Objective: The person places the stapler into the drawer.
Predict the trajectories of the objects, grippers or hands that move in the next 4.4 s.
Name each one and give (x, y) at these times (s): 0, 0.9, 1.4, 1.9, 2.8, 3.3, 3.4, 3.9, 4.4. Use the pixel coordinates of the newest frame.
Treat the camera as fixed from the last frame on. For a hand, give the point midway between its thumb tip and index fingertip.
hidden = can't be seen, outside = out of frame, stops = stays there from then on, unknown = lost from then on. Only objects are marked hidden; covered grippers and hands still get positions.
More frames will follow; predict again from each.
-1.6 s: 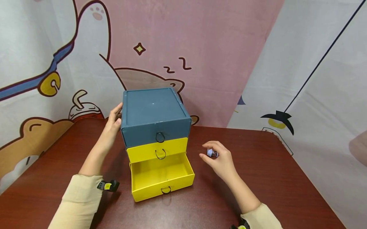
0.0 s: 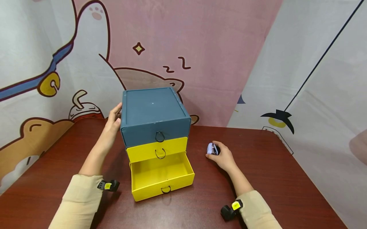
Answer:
small lavender stapler: (213, 149) (211, 150) (204, 153) (191, 160) (176, 165) stops
right hand: (214, 148) (212, 149) (204, 153) (190, 159) (174, 165) (176, 165) (177, 165) (176, 176) (169, 196)

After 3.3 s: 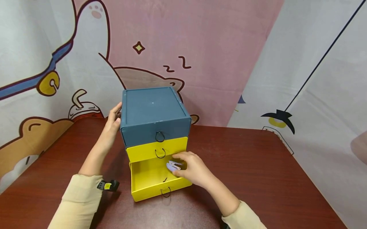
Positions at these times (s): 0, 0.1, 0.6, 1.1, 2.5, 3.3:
yellow drawer with black loop handle: (162, 181) (162, 181) (162, 181) (162, 180) (159, 167) (158, 164)
right hand: (176, 165) (177, 165) (176, 176) (169, 196) (165, 179) (163, 169)

